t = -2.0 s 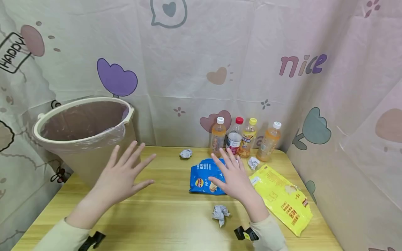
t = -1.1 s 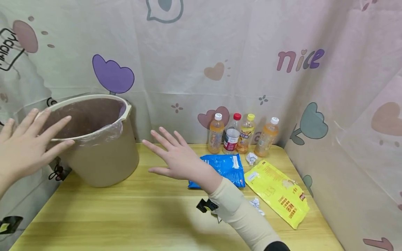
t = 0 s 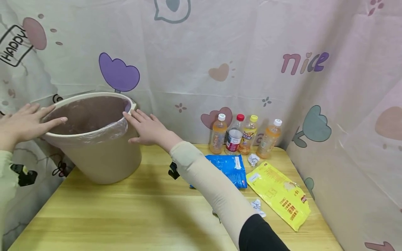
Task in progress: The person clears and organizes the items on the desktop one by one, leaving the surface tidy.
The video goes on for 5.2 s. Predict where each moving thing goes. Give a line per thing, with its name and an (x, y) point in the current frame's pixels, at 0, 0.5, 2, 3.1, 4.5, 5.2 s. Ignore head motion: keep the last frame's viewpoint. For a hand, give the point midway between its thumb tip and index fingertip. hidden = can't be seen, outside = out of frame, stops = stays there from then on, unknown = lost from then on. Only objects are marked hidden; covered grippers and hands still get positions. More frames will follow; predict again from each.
beige trash bin with plastic liner: (94, 137) (94, 137) (107, 139) (128, 143) (138, 143) (138, 143)
left hand: (46, 109) (46, 110) (59, 114) (86, 115) unknown
right hand: (119, 127) (121, 126) (134, 127) (156, 133) (167, 135) (188, 133)

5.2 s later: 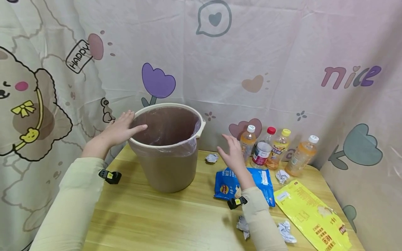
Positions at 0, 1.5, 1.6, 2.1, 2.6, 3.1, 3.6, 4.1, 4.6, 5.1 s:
crumpled white paper ball: (212, 158) (212, 158) (212, 158) (210, 158) (211, 158) (212, 154) (211, 149) (211, 143) (215, 132) (208, 116)
right hand: (216, 141) (209, 159) (209, 159) (210, 159) (212, 159) (213, 155) (213, 150) (214, 143) (218, 130) (210, 113)

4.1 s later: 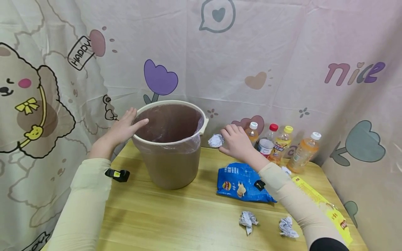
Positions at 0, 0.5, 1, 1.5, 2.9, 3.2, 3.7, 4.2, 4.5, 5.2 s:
crumpled white paper ball: (216, 141) (220, 130) (212, 113) (192, 108) hidden hidden hidden hidden hidden hidden
right hand: (217, 140) (221, 127) (213, 111) (194, 105) (184, 110) (194, 109) (214, 116) (227, 135) (233, 150) (242, 195)

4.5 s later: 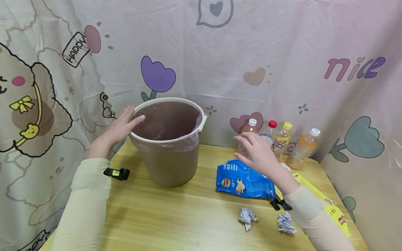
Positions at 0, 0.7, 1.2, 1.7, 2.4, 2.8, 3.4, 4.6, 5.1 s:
crumpled white paper ball: (247, 218) (247, 218) (247, 218) (246, 217) (243, 219) (239, 215) (231, 199) (210, 152) (198, 128)
right hand: (231, 148) (241, 192) (240, 213) (240, 221) (242, 221) (237, 217) (229, 200) (210, 152) (197, 127)

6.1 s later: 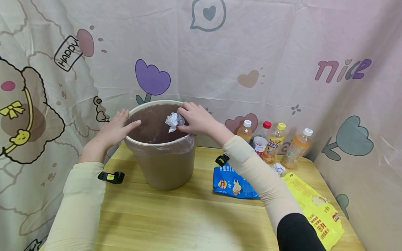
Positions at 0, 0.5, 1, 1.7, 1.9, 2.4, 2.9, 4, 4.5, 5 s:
crumpled white paper ball: (175, 121) (170, 131) hidden hidden hidden hidden hidden hidden hidden hidden
right hand: (173, 121) (171, 120) (175, 118) (195, 120) (200, 125) (217, 140) (228, 159) (240, 191) stops

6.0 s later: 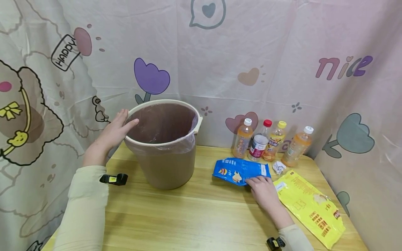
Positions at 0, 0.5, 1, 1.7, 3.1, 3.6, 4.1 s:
blue chip bag: (241, 172) (243, 173) (246, 167) (253, 152) (239, 107) (219, 106) (206, 113)
right hand: (245, 185) (246, 181) (250, 173) (259, 159) (245, 112) (216, 112) (202, 117)

